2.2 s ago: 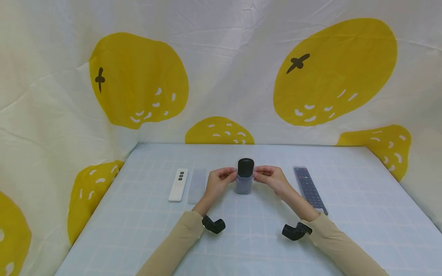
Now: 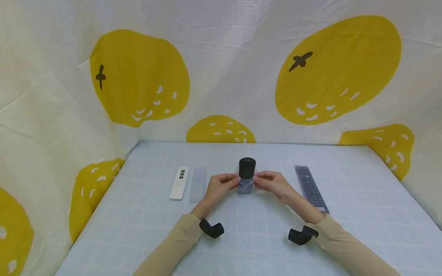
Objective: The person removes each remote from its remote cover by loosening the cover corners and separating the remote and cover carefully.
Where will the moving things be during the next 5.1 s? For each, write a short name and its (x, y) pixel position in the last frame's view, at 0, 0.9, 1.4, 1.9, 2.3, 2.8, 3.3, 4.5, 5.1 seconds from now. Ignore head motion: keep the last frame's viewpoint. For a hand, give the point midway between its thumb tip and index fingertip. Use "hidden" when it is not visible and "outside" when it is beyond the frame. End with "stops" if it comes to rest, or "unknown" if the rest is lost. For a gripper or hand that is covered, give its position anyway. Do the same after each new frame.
black rounded remote: (247, 173) (247, 177) (246, 178) (246, 178) (246, 174) (246, 179) (246, 180) (243, 186) (240, 185)
left hand: (239, 179) (237, 184) (237, 185) (237, 186) (237, 186) (237, 189) stops
right hand: (253, 180) (256, 184) (255, 184) (254, 185) (253, 183) (254, 187) (253, 189) (252, 193) (249, 190)

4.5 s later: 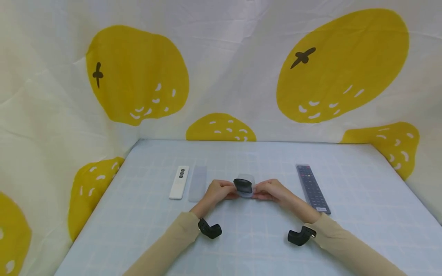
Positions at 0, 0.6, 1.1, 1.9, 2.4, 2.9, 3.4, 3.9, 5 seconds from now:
black rounded remote: (243, 186) (240, 184) (242, 196) (241, 205) (244, 203) (245, 201) (246, 196) (245, 194) (246, 191)
clear silicone remote cover: (246, 182) (246, 183) (243, 181) (245, 177) (244, 173) (246, 170) (247, 166) (247, 165) (245, 162)
left hand: (236, 190) (236, 191) (237, 188) (237, 180) (238, 175) (238, 175) (244, 185) stops
right hand: (253, 192) (249, 190) (250, 188) (251, 180) (251, 175) (253, 172) (256, 168) (255, 167) (253, 165)

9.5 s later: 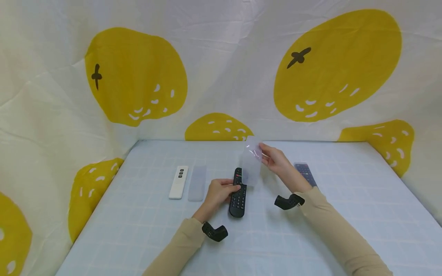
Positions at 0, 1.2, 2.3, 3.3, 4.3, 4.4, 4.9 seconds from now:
black rounded remote: (238, 193) (235, 184) stops
clear silicone remote cover: (251, 161) (254, 177) (251, 183) stops
left hand: (238, 186) (231, 177) (227, 176) (243, 174) (291, 180) (293, 179) (300, 180)
right hand: (260, 145) (261, 159) (256, 170) (271, 170) (316, 168) (316, 167) (316, 172)

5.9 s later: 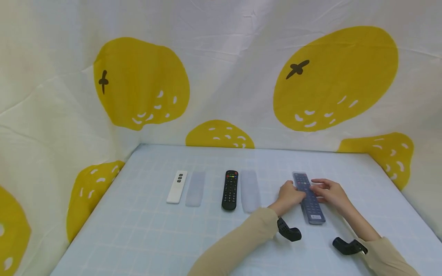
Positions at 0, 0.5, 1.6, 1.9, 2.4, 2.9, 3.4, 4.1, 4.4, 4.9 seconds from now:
long dark remote in translucent cover: (309, 197) (308, 197) (309, 193) (310, 191) (308, 189) (311, 187) (317, 182) (313, 172) (311, 171) (307, 172)
left hand: (299, 192) (300, 192) (304, 188) (300, 189) (301, 188) (304, 187) (308, 183) (307, 176) (305, 173) (303, 170)
right hand: (314, 186) (314, 188) (316, 183) (318, 185) (314, 185) (315, 184) (314, 180) (316, 177) (315, 174) (315, 168)

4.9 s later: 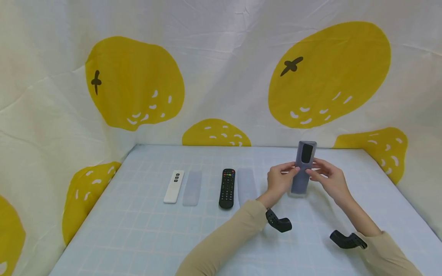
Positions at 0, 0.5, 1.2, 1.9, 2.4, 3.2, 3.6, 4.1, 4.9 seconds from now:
long dark remote in translucent cover: (303, 169) (299, 177) (298, 186) (296, 189) (295, 193) (295, 194) (295, 194) stops
left hand: (299, 166) (295, 174) (293, 185) (291, 188) (290, 192) (284, 176) (287, 175) (287, 174) (288, 164)
right hand: (311, 164) (307, 170) (303, 180) (301, 185) (301, 188) (301, 180) (295, 171) (295, 172) (298, 165)

